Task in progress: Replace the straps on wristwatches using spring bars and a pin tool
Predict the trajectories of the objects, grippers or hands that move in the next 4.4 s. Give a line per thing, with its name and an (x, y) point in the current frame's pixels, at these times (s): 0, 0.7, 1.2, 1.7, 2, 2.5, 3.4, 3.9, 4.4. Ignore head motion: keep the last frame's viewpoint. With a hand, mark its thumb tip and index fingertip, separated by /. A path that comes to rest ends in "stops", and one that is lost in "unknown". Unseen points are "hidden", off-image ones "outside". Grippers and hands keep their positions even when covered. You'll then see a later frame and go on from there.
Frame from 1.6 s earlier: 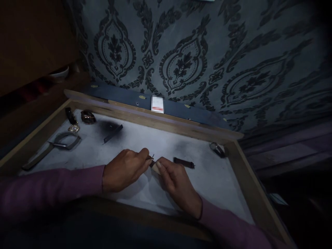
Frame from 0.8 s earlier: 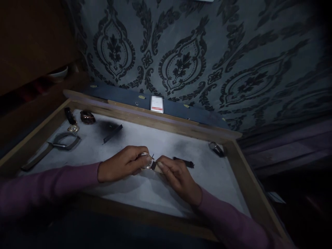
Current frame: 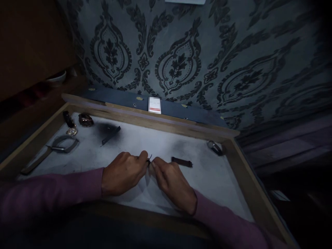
round silver watch case: (147, 161) (142, 159) (142, 160) (142, 160) (142, 160) (141, 160) (142, 166) (142, 169) (143, 163)
long leather strap, tan underside: (152, 167) (154, 166) (153, 168) (154, 169) (154, 169) (154, 169) (154, 174) (153, 176) (152, 171)
left hand: (144, 163)/(144, 164) (149, 156)/(141, 165) (149, 158)/(142, 166) (150, 159)/(143, 166) (150, 157)/(144, 164) (150, 158)/(143, 164) (151, 161)/(141, 170) (152, 162)/(142, 170) (145, 162)/(140, 169)
right hand: (153, 164)/(156, 176) (153, 160)/(157, 176) (152, 161)/(155, 180) (151, 162)/(152, 178) (152, 162)/(152, 176) (152, 163)/(153, 178) (152, 167)/(155, 182) (152, 169)/(156, 185) (151, 166)/(152, 177)

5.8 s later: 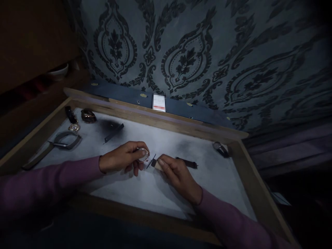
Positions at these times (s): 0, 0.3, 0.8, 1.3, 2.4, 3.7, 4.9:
long leather strap, tan underside: (159, 166) (159, 165) (158, 165) (158, 166) (161, 142) (170, 144) (170, 144)
left hand: (152, 153)/(148, 159) (152, 158)/(151, 159) (155, 169)/(155, 162) (155, 167)/(155, 162) (146, 160)/(144, 159) (148, 160)/(143, 162) (147, 160)/(143, 162)
right hand: (158, 160)/(163, 174) (158, 158)/(163, 173) (158, 159)/(163, 174) (157, 159)/(162, 173) (160, 137)/(161, 142) (191, 165)/(188, 161) (193, 162)/(188, 162)

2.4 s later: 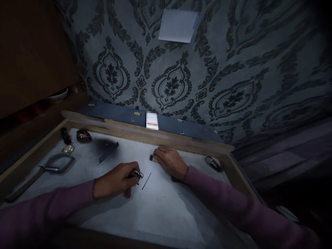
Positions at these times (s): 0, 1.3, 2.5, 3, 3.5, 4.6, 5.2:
long leather strap, tan underside: (155, 159) (163, 161) stops
short leather strap with buckle: (176, 180) (184, 179) (186, 180) (187, 180) (193, 183) (191, 183) (190, 183)
left hand: (140, 180)/(138, 180) (142, 180)/(137, 183) (141, 180)/(137, 183) (139, 180)/(137, 184) (164, 175)/(169, 175) (174, 179)/(176, 177) (174, 179)/(175, 177)
right hand: (154, 154)/(155, 159) (185, 183)/(182, 178) (186, 179)/(182, 179) (184, 181)/(182, 176) (195, 182)/(191, 179) (192, 187)/(188, 180) (188, 185)/(183, 181)

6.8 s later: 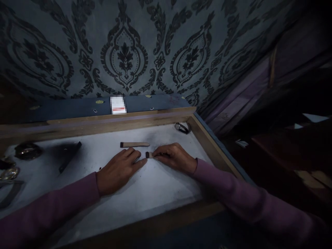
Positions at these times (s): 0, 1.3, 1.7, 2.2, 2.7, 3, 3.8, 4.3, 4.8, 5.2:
left hand: (138, 164)/(146, 161) (142, 155)/(148, 152) (144, 155)/(147, 153) (144, 156)/(146, 154) (146, 157)/(148, 154) (145, 157)/(150, 151) (149, 155)/(147, 155) (151, 155)/(146, 155) (151, 153)/(147, 155) (150, 153)/(148, 152)
right hand: (155, 157)/(151, 156) (155, 156)/(152, 154) (155, 156)/(152, 154) (155, 157)/(152, 154) (156, 158)/(153, 155) (156, 158)/(153, 155) (154, 158)/(153, 155) (154, 152)/(156, 150) (151, 155)/(156, 159) (149, 155)/(153, 159)

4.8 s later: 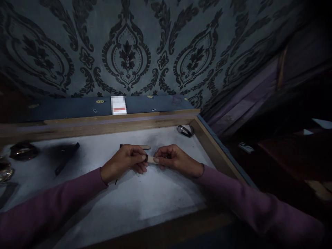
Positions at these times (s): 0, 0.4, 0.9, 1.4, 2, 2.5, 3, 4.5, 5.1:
left hand: (151, 158)/(147, 159) (150, 157)/(148, 156) (151, 155)/(147, 156) (153, 158)/(151, 152) (157, 160)/(154, 156) (151, 158)/(150, 149) (149, 154)/(147, 150) (149, 160)/(149, 157) (144, 162)/(146, 162)
right hand: (152, 160)/(156, 164) (150, 161)/(154, 164) (151, 159)/(154, 162) (153, 155)/(155, 160) (151, 157)/(154, 162) (152, 153)/(156, 158) (151, 153)/(155, 159) (155, 153)/(155, 157) (158, 163)/(156, 157)

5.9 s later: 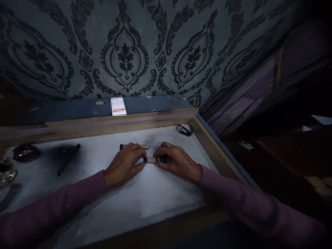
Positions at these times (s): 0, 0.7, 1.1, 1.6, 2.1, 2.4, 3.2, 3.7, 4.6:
round silver watch case: (103, 185) (103, 185) (103, 185) (100, 184) (100, 183) (99, 185) (102, 179) (91, 180) (101, 165)
left hand: (143, 161)/(145, 161) (113, 148)/(115, 148) (95, 166)/(98, 166) (106, 198)/(99, 181) (100, 192)/(106, 183) (102, 202)/(107, 175) (105, 190)/(100, 176) (97, 177)/(90, 177) (107, 164)/(105, 163)
right hand: (158, 162)/(154, 159) (157, 154)/(156, 151) (148, 151)/(145, 145) (147, 148)/(147, 143) (128, 167)/(130, 167) (119, 174)/(123, 175) (131, 154)/(132, 154) (146, 140)/(146, 140) (150, 139)/(150, 142)

